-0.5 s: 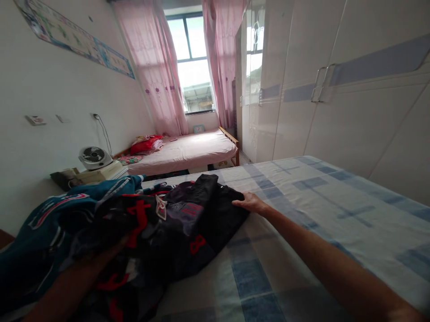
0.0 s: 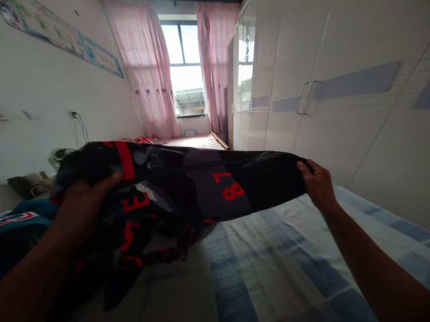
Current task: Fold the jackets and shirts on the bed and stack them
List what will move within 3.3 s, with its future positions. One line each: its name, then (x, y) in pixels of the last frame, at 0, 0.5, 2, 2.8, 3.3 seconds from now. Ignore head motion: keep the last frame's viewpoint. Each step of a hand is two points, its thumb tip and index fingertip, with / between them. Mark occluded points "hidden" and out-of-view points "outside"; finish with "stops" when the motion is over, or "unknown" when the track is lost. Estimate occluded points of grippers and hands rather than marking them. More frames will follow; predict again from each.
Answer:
black and red patterned hooded jacket: (171, 197) (220, 236) (216, 243) (220, 252) (224, 260)
left hand: (132, 179)/(132, 180) (181, 265)/(179, 254) (177, 248)/(177, 248) unknown
right hand: (299, 165)/(294, 167) (320, 219)/(317, 218) (322, 217)/(320, 217) unknown

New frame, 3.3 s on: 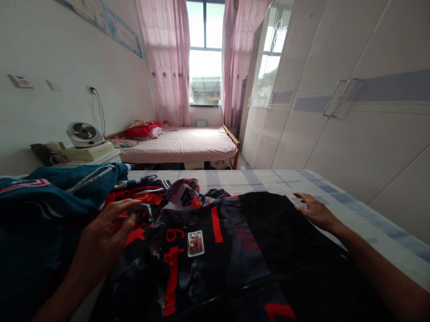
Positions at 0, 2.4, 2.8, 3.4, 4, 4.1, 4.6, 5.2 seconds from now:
black and red patterned hooded jacket: (228, 259) hidden (248, 247) (237, 231) (244, 220) (246, 224) (242, 250) (243, 254)

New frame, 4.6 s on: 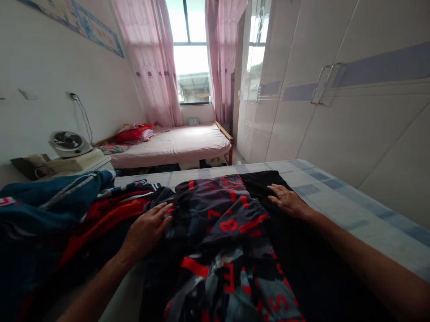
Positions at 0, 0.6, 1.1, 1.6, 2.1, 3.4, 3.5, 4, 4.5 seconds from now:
black and red patterned hooded jacket: (235, 246) (236, 250) (239, 249) (242, 246) (233, 228) (226, 224) (225, 225) (223, 224) (228, 223)
left hand: (168, 220)/(169, 209) (143, 220)/(148, 211) outside/(173, 297) (168, 306)/(174, 296) (162, 268)/(168, 260) (177, 228)/(179, 220) (179, 229)/(179, 221) (178, 237)/(176, 239) (183, 237)/(190, 230)
right hand: (269, 197)/(267, 189) (276, 222)/(272, 212) (281, 226)/(276, 214) outside/(362, 282) (377, 244)/(369, 238) (257, 188)/(256, 190) (257, 177)/(256, 178) (284, 140)/(285, 141) (305, 205)/(304, 198)

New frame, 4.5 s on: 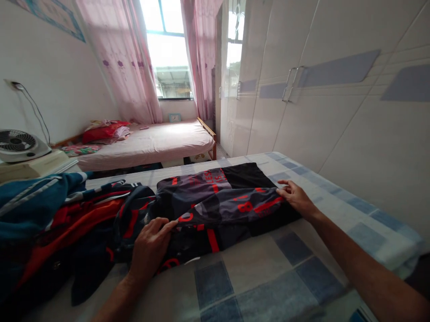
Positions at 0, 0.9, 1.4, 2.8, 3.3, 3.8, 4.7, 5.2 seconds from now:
black and red patterned hooded jacket: (212, 212) (215, 210) (214, 213) (219, 212) (217, 218) (208, 220) (207, 221) (208, 216)
left hand: (168, 230)/(176, 222) (195, 240)/(200, 219) (195, 237)/(200, 220) (160, 198)/(167, 195) (159, 227)/(174, 214) (176, 225)/(179, 212) (175, 226)/(179, 212) (170, 208)/(175, 210)
right hand: (277, 189)/(277, 184) (256, 201)/(255, 192) (257, 201)/(256, 193) (273, 169)/(271, 168) (280, 183)/(273, 185) (206, 179)/(207, 182) (201, 158)/(200, 159) (267, 137)/(267, 137)

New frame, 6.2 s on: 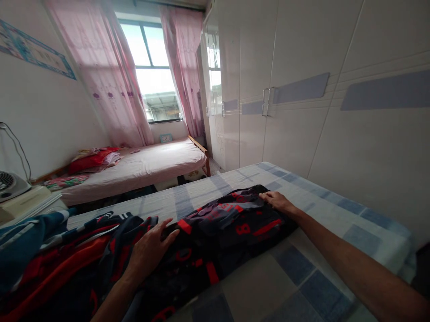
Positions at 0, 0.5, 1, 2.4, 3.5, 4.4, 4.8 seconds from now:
black and red patterned hooded jacket: (208, 240) (210, 238) (214, 237) (217, 237) (210, 244) (213, 237) (206, 248)
left hand: (173, 230)/(172, 219) (176, 232)/(181, 219) (197, 235)/(211, 228) (218, 246)/(217, 224) (119, 255)/(120, 255) unknown
right hand: (261, 197)/(261, 199) (270, 193)/(269, 193) (270, 188)/(269, 189) (235, 199)/(233, 187) (234, 214)/(232, 205) (171, 227)/(170, 228) (175, 238)/(171, 232)

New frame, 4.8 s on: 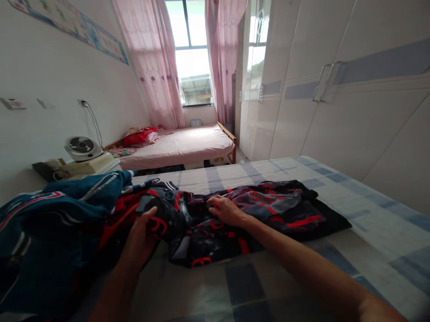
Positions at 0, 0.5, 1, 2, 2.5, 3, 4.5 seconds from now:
black and red patterned hooded jacket: (239, 224) (254, 216) (251, 218) (246, 210) (286, 218) (269, 217) (271, 224)
left hand: (158, 207)/(161, 200) (237, 224)/(241, 210) (213, 221)/(213, 204) (193, 197)/(194, 182) (306, 183)/(307, 175) (296, 259)/(299, 238) (243, 225)/(244, 207)
right hand: (211, 209)/(207, 203) (261, 182)/(253, 184) (262, 192)/(254, 180) (231, 214)/(227, 204) (290, 247)/(275, 225) (301, 215)/(291, 199) (266, 179)/(262, 170)

